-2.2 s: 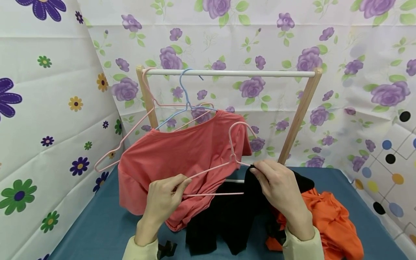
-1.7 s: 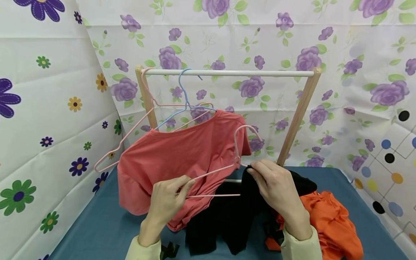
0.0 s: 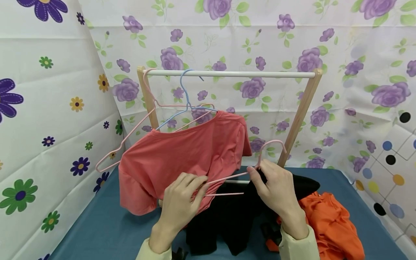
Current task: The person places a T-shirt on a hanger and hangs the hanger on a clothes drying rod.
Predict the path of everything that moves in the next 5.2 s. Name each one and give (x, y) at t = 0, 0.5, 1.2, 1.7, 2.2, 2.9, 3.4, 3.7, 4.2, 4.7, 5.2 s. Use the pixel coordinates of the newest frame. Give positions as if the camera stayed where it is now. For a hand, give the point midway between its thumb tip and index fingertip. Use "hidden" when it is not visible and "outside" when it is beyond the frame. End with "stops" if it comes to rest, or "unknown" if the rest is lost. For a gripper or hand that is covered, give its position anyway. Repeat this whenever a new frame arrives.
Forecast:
pink wire hanger: (258, 168) (259, 167) (265, 164) (274, 163) (284, 160) (286, 161) (289, 161) (292, 162) (290, 163) (282, 163) (277, 163)
black T-shirt: (240, 209) (244, 208) (249, 205) (250, 206) (246, 203) (242, 203) (242, 203) (241, 203) (239, 202) stops
left hand: (207, 182) (227, 206) (242, 225) (229, 220) (209, 203) (203, 194) (193, 195) (188, 194) (183, 194) (180, 193) (189, 190)
right hand: (249, 173) (250, 173) (253, 172) (261, 169) (269, 167) (271, 166) (274, 165) (276, 166) (275, 167) (270, 170) (264, 170)

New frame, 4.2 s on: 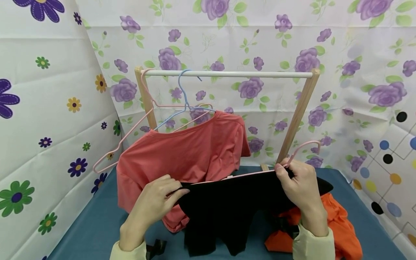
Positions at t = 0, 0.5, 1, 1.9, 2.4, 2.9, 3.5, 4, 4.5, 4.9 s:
pink wire hanger: (288, 162) (280, 163) (276, 163) (270, 164) (259, 167) (256, 166) (256, 165) (256, 165) (245, 163) (240, 161)
left hand: (182, 195) (178, 194) (188, 190) (201, 183) (211, 187) (219, 184) (227, 180) (228, 179) (219, 174) (215, 172)
right hand: (273, 167) (268, 170) (262, 170) (256, 170) (247, 173) (245, 173) (245, 171) (247, 173) (257, 168) (261, 168)

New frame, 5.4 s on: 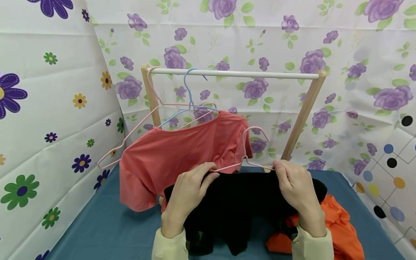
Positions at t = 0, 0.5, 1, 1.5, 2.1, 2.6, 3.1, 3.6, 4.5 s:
pink wire hanger: (245, 160) (239, 158) (239, 154) (237, 152) (231, 152) (236, 151) (243, 149) (243, 142) (230, 134)
black T-shirt: (237, 203) (236, 203) (235, 202) (234, 202) (231, 201) (232, 201) (230, 201) (227, 199) (218, 194)
left hand: (215, 171) (207, 168) (203, 165) (201, 165) (195, 167) (191, 172) (184, 178) (182, 171) (169, 169)
right hand: (275, 170) (277, 170) (278, 170) (276, 171) (279, 174) (285, 171) (292, 167) (294, 162) (289, 147)

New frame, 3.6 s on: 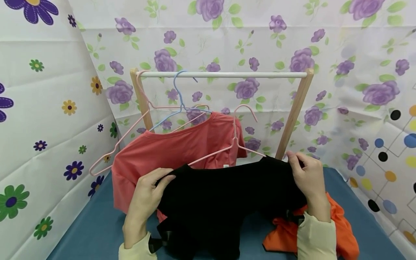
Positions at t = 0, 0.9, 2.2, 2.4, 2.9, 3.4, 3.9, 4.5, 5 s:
pink wire hanger: (235, 142) (222, 135) (203, 116) (204, 110) (202, 103) (197, 96) (200, 97) (202, 103) (204, 107)
black T-shirt: (221, 200) (212, 196) (199, 187) (198, 184) (197, 178) (198, 175) (198, 175) (198, 179) (198, 181)
left hand: (175, 174) (161, 172) (145, 165) (147, 160) (151, 150) (150, 144) (155, 142) (156, 146) (157, 151)
right hand: (286, 160) (281, 146) (274, 150) stops

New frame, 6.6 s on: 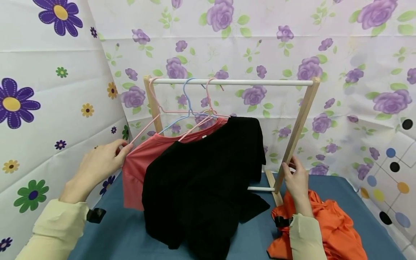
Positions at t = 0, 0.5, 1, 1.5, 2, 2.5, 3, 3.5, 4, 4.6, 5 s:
pink wire hanger: (161, 110) (160, 110) (160, 109) (155, 105) (142, 111) (127, 119) (103, 118) (85, 121) (82, 126) (108, 127) (119, 127)
left hand: (132, 147) (129, 153) (125, 150) (123, 149) (121, 158) (117, 170) (98, 172) (82, 176) (77, 180) (91, 178) (98, 176)
right hand: (281, 157) (281, 156) (281, 156) (281, 156) (282, 156) (281, 156) (282, 156) (281, 157) (281, 157) (285, 163) (294, 169)

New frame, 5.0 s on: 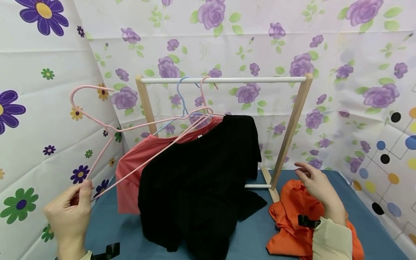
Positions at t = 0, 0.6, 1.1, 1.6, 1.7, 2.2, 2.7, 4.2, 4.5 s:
pink wire hanger: (110, 129) (116, 129) (123, 128) (124, 128) (128, 128) (147, 133) (161, 135) (178, 136) (181, 136)
orange T-shirt: (304, 219) (304, 219) (304, 219) (304, 219) (308, 222) (307, 220) (310, 217) (301, 206) (290, 203)
left hand: (90, 181) (96, 178) (102, 178) (101, 180) (102, 180) (113, 179) (123, 179) (139, 180) (141, 181)
right hand: (289, 165) (296, 171) (295, 177) (296, 180) (295, 181) (293, 179) (298, 163) (287, 131) (275, 121)

